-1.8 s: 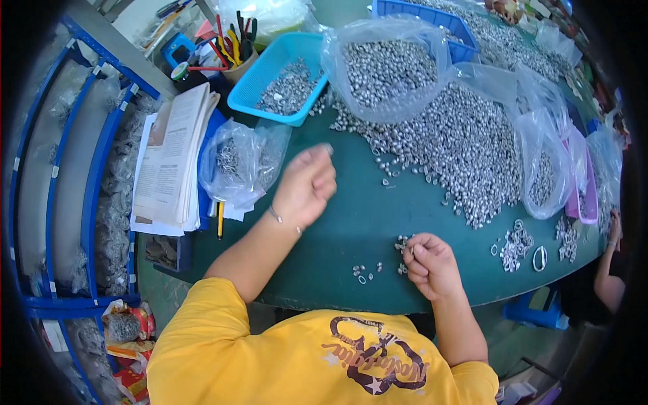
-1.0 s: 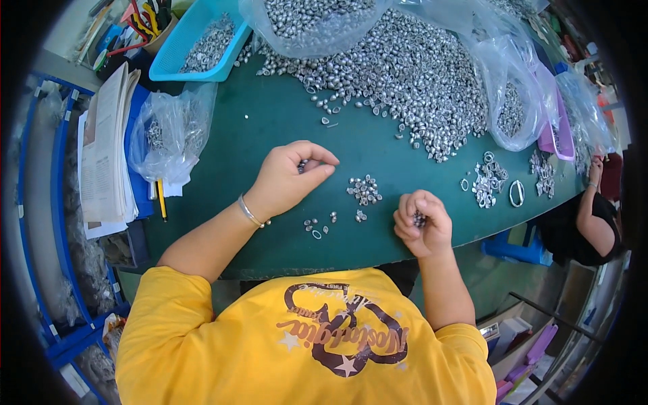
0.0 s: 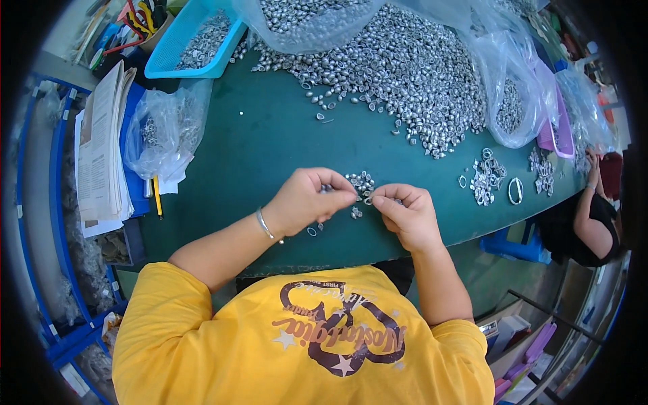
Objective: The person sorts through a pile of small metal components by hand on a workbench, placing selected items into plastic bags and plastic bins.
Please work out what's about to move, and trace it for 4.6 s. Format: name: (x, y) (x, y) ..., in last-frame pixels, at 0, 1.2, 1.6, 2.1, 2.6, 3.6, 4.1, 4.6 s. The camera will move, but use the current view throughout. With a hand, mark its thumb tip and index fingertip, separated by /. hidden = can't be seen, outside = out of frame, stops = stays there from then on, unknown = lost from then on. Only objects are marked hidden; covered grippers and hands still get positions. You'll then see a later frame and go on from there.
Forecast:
handful of small metal parts: (325, 188) (271, 158) (300, 169) (331, 181) (331, 182) (326, 168) (323, 161) (319, 155)
handful of small metal parts: hidden hidden (406, 213) (408, 208) (410, 203) hidden hidden (418, 189)
left hand: (351, 199)/(351, 196) (303, 149)/(302, 146) (352, 189)/(349, 186) (351, 194)/(350, 189) (349, 193)/(349, 190) (361, 192)/(366, 182) (346, 166)/(348, 163) (366, 173)/(366, 169)
right hand: (376, 198)/(371, 197) (366, 203)/(367, 198) (381, 205)/(381, 202) (403, 193)/(398, 196) (384, 196)/(384, 195) (376, 189)/(376, 185) (376, 192)/(378, 187) (391, 180)/(391, 179)

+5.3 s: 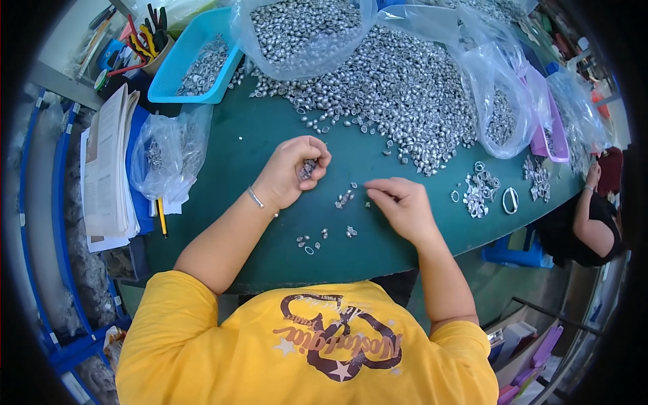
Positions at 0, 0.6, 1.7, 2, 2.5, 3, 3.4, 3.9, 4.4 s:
handful of small metal parts: (307, 169) hidden (303, 188) (303, 191) (301, 196) (290, 204) (280, 210) (269, 217) (266, 234)
handful of small metal parts: hidden hidden hidden hidden (397, 231) (383, 232) (373, 231) (360, 231) (362, 240)
left hand: (335, 163)/(338, 163) (348, 188)/(346, 186) (317, 170)/(325, 166) (343, 209)/(343, 202) (319, 198)/(321, 199) (322, 222)/(322, 219) (326, 233)/(328, 228) (295, 224)/(295, 220) (277, 223)/(284, 220)
right hand: (378, 191)/(373, 187) (362, 200)/(362, 195) (353, 202)/(349, 197) (375, 208)/(371, 212) (370, 237)/(368, 233) (357, 232)/(355, 231) (362, 232)/(363, 239) (341, 242)/(338, 242) (347, 226)/(343, 230)

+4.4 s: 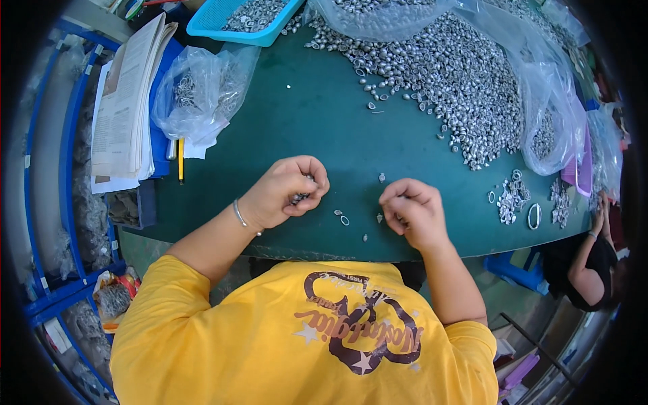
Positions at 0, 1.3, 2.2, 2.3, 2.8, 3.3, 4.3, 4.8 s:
handful of small metal parts: (402, 220) (548, 132) hidden hidden hidden hidden hidden hidden
thin oval metal ring: (344, 220) (344, 220) (345, 207) (347, 207) (369, 203) (391, 198) hidden hidden
left hand: (315, 185)/(324, 183) (344, 132)/(353, 126) (339, 210)/(338, 207) (339, 209)/(340, 206) (349, 206)/(354, 203) (385, 196)/(390, 178) (201, 93)/(198, 90) (388, 84)/(393, 60)
right hand: (389, 201)/(384, 205) (567, 129)/(557, 122) (387, 221)/(377, 212) (384, 228)/(376, 217) (453, 203)/(454, 197) (410, 207)/(418, 197) (392, 130)/(389, 122) (443, 65)/(447, 45)

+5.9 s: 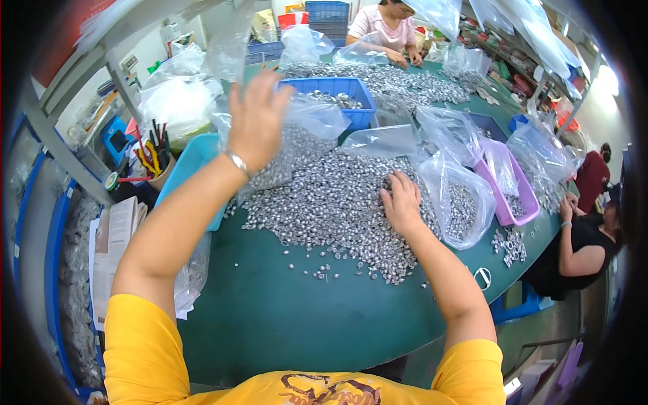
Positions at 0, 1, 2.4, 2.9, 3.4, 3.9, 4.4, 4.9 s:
empty clear plastic bag: (382, 141) (382, 141) (328, 196) (273, 188) (256, 190) (249, 209) (406, 264) (494, 247)
large pile of small metal parts: (339, 208) (359, 218) (312, 280) (309, 274) (305, 278) (313, 275) (315, 256) (315, 256)
left hand: (273, 110)/(289, 92) (367, 149)/(358, 144) (296, 230)/(297, 223) (227, 221)/(228, 216) (228, 229)/(232, 224) (220, 240)/(222, 233) (327, 280)/(329, 276) (323, 271)/(325, 266)
right hand: (383, 193)/(391, 177) (377, 155)/(376, 159) (345, 259)/(355, 233) (381, 242)/(385, 231) (341, 274)/(350, 252) (377, 265)/(388, 249) (416, 270)/(416, 268) (496, 237)/(533, 229)

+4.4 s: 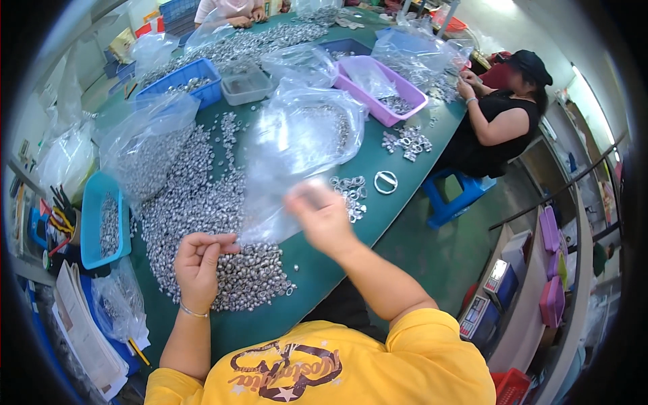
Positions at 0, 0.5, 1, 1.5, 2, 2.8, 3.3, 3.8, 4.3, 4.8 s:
empty clear plastic bag: (275, 197) (385, 148) stops
smaller clear bag of metal parts: (319, 127) (319, 127) (319, 118) (321, 101) stops
large pile of small metal parts: (208, 228) (208, 228) (208, 228) (208, 228) (225, 235) (219, 259) (226, 267) (224, 250) (219, 249) (219, 249)
left hand: (213, 244)/(211, 239) (213, 239)/(214, 234) (249, 247)/(240, 227) (249, 248)/(239, 228) (243, 151)/(238, 138) (227, 168)/(235, 189) (213, 232)/(220, 220) (209, 226)/(208, 212) (199, 229)/(198, 217) (195, 242)/(194, 229)
right hand: (287, 198)/(288, 197) (381, 137)/(419, 115) (325, 143)/(329, 141) (343, 75)/(344, 76) (306, 147)/(317, 132) (211, 210)/(208, 189) (266, 252)/(275, 214) (251, 260)/(256, 221) (306, 261)/(303, 250) (326, 80)/(338, 60)

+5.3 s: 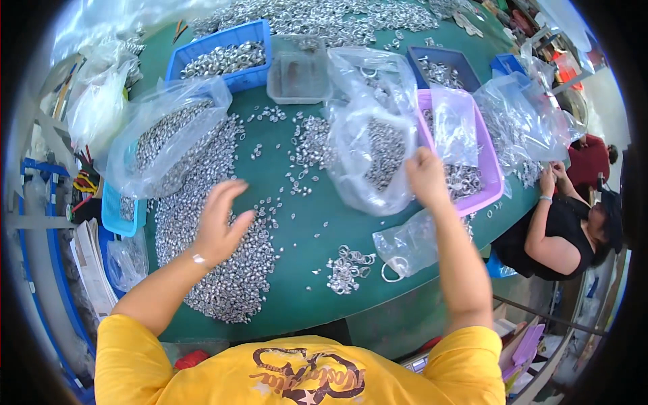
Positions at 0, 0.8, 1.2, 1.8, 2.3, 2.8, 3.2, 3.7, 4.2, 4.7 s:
smaller clear bag of metal parts: (377, 157) (415, 140) (385, 151) (385, 151) (388, 144) (408, 145) (415, 147) stops
large pile of small metal parts: (215, 243) (215, 243) (215, 243) (215, 243) (220, 244) (201, 178) stops
left hand: (254, 218)/(243, 187) (407, 99)/(402, 67) (299, 113)/(299, 111) (320, 136)/(328, 129) (266, 215)/(278, 207) (376, 179)/(384, 169) (361, 139)/(367, 134) (374, 149)/(379, 144) (354, 177)/(357, 173) (380, 142)/(384, 135)
right hand: (407, 162)/(413, 165) (484, 153)/(491, 168) (365, 234)/(363, 229) (316, 147)/(330, 130) (361, 158)/(378, 116) (452, 118)/(457, 124) (484, 113)/(483, 116) (488, 124)/(486, 128) (485, 123)/(486, 125) (490, 136)/(486, 137)

